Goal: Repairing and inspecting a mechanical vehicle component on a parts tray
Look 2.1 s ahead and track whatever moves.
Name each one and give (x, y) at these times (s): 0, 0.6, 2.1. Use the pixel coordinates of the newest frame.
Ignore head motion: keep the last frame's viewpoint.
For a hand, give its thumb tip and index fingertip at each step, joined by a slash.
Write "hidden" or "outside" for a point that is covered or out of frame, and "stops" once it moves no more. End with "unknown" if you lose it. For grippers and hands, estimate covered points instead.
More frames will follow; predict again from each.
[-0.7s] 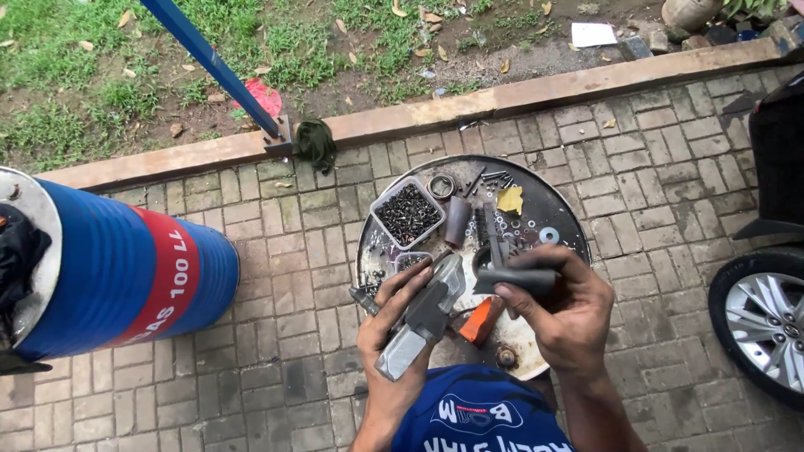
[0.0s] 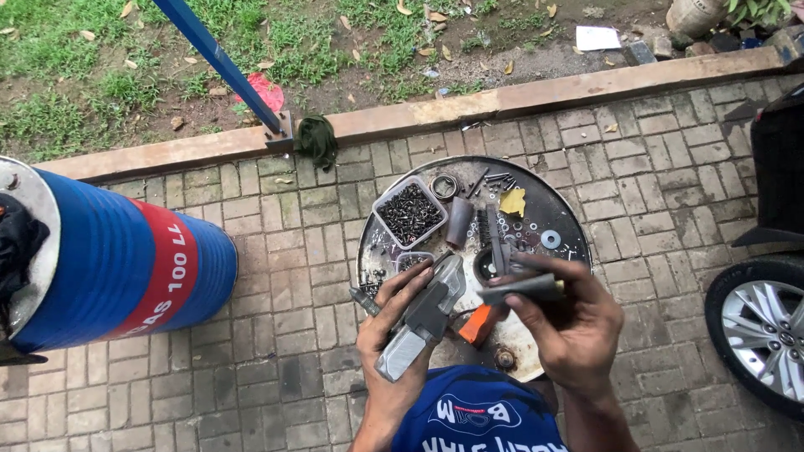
gray metal brake caliper: (423, 316) (428, 332) (443, 348)
folded dark sandpaper with yellow backing: (523, 289) (532, 297) (517, 337)
left hand: (448, 328)/(434, 277) (449, 346)/(443, 291) (477, 364)/(455, 311)
right hand: (510, 302)/(525, 265) (521, 301)/(543, 284) (507, 349)/(499, 330)

